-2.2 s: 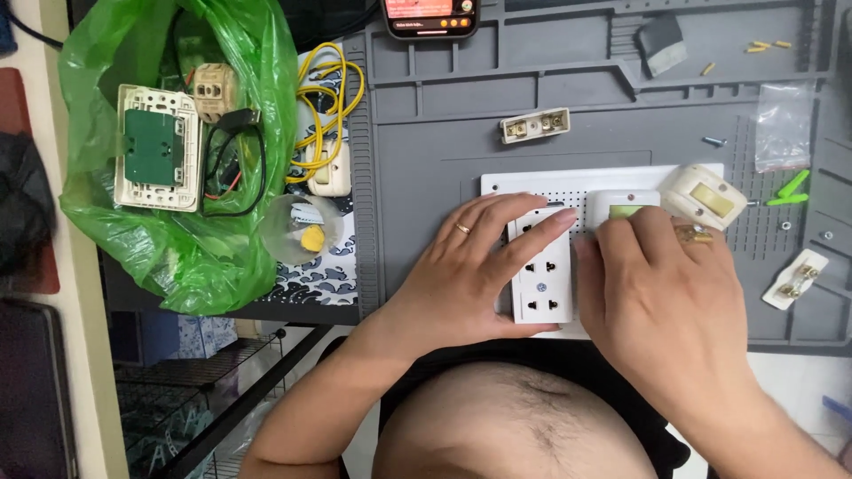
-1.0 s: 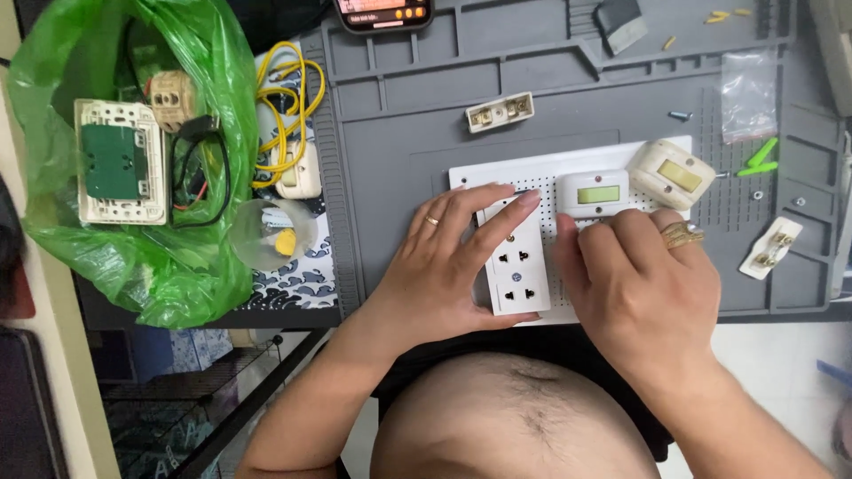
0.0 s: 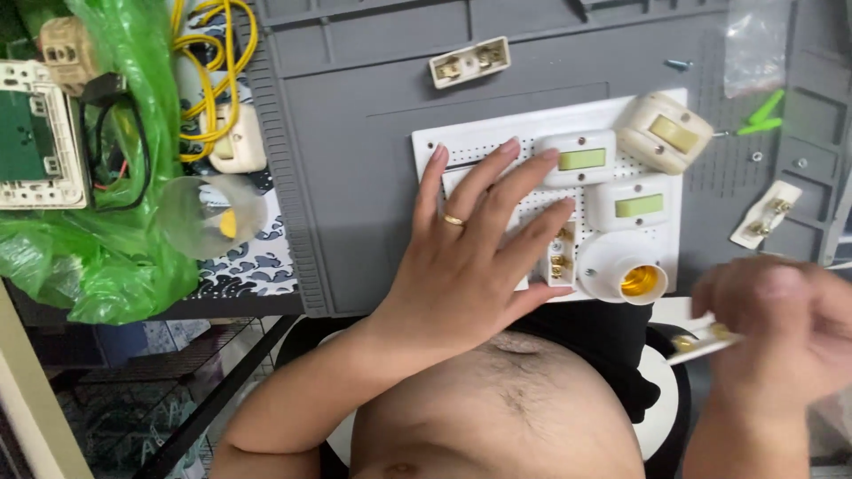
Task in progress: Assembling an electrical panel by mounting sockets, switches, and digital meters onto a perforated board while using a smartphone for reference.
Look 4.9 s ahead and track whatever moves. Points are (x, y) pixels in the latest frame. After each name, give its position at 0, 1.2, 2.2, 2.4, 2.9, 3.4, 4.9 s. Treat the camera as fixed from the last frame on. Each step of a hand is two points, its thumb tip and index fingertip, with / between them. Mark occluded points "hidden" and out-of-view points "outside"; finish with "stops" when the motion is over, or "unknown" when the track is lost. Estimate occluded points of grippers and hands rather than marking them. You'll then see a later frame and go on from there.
white fuse cover with brass contacts: (706, 342) (656, 342) (578, 295) (583, 292) (583, 293) (584, 289) (588, 298)
left hand: (564, 301)/(569, 202) (580, 283)/(566, 214) (552, 265)/(577, 254) (571, 319)/(583, 258) (575, 272)/(592, 265) (568, 309)/(589, 258) (583, 308)/(584, 280)
right hand: (775, 279)/(756, 323) (708, 271)/(677, 311) (625, 303)/(633, 304) (630, 292)/(634, 298) (627, 286)/(625, 299) (623, 284)/(622, 292) (620, 298)/(633, 295)

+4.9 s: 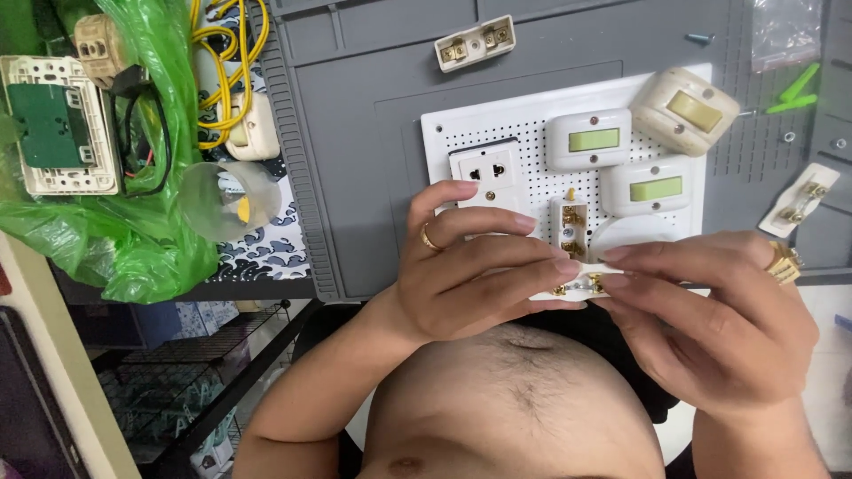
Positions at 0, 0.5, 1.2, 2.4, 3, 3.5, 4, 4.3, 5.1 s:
white fuse cover with brass contacts: (576, 286) (577, 283) (575, 251) (566, 262) (567, 261) (566, 264) (568, 263) (565, 260) (561, 256)
left hand: (568, 295)/(569, 266) (577, 315)/(567, 259) (514, 253)/(547, 222) (511, 232)/(550, 215) (522, 235)/(550, 216) (521, 235)/(551, 217) (524, 237)/(552, 218) (524, 237)/(553, 214) (515, 243)/(539, 210)
right hand: (612, 288)/(625, 284) (634, 284)/(627, 283) (592, 206)/(574, 200) (562, 282)/(561, 229) (565, 280)/(565, 229) (561, 285)/(560, 230) (570, 276)/(567, 230) (566, 279)/(565, 221) (562, 271)/(553, 221)

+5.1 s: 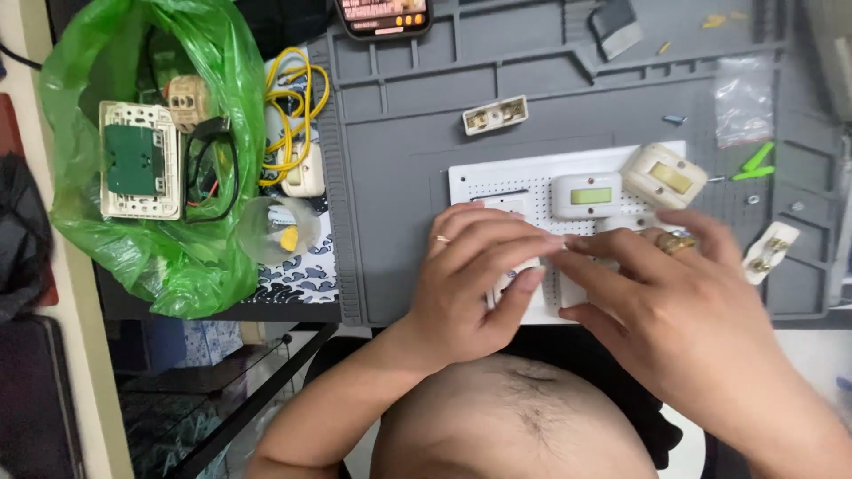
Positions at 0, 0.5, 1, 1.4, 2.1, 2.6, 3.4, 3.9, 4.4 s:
left hand: (535, 268)/(555, 242) (482, 76)/outside (478, 58)/outside (484, 65)/outside outside (441, 34)/outside (461, 38)/outside stops
right hand: (572, 300)/(564, 256) (574, 325)/(567, 246) (576, 312)/(568, 247) (568, 303)/(567, 248) (559, 309)/(569, 250) (550, 305)/(572, 260) (552, 305)/(572, 261) stops

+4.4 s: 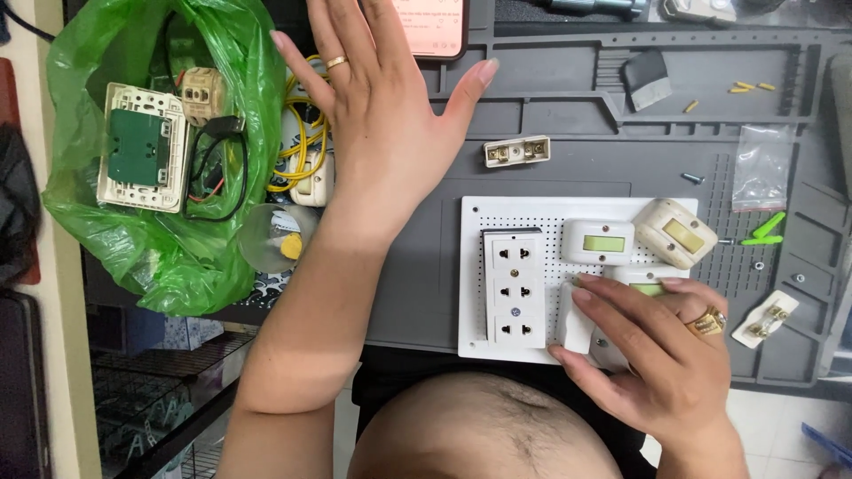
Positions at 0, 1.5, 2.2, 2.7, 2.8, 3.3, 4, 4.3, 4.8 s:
left hand: (491, 65)/outside (486, 54)/outside (490, 55)/outside (490, 55)/outside (488, 54)/outside (480, 48)/outside (480, 49)/outside (495, 80)/outside (478, 60)/outside
right hand: (555, 341)/(582, 298) (590, 321)/(596, 298) (650, 307)/(663, 289) (654, 303)/(657, 280) (652, 303)/(657, 280) (657, 313)/(653, 293) (643, 309)/(636, 275) (644, 310)/(635, 275) (651, 308)/(631, 282)

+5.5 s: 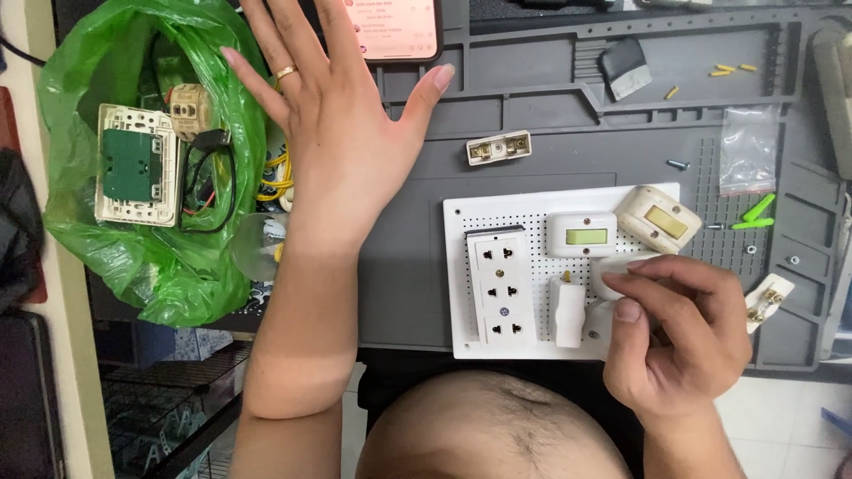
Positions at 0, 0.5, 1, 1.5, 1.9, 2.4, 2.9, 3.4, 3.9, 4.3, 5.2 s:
left hand: (447, 63)/outside (457, 70)/outside (456, 65)/outside (464, 79)/outside (469, 80)/outside (468, 78)/outside (465, 72)/outside (464, 73)/outside (463, 71)/outside (464, 72)/outside (452, 58)/outside

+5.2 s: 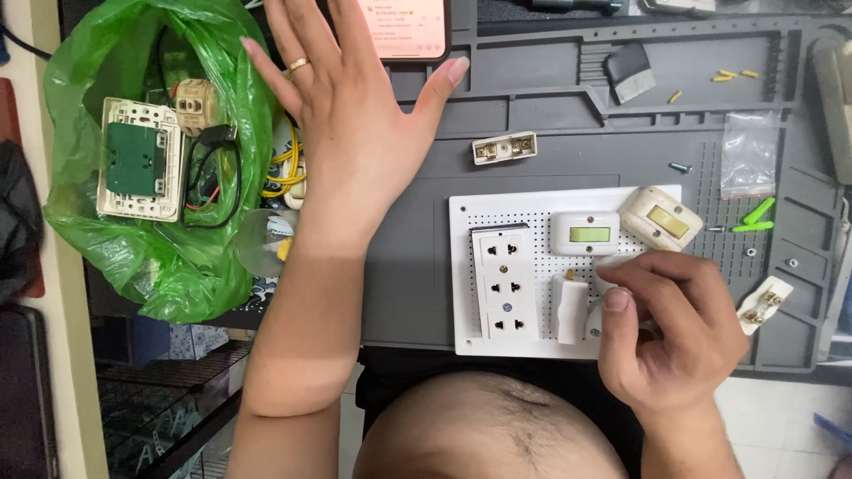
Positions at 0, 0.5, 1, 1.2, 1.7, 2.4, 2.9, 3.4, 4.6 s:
left hand: (458, 58)/outside (480, 57)/outside (471, 66)/outside (487, 92)/outside (473, 60)/outside (468, 66)/outside (467, 69)/outside (473, 61)/outside (489, 84)/outside
right hand: (623, 282)/(607, 270) (624, 290)/(607, 275) (624, 295)/(607, 279) (627, 294)/(605, 280) stops

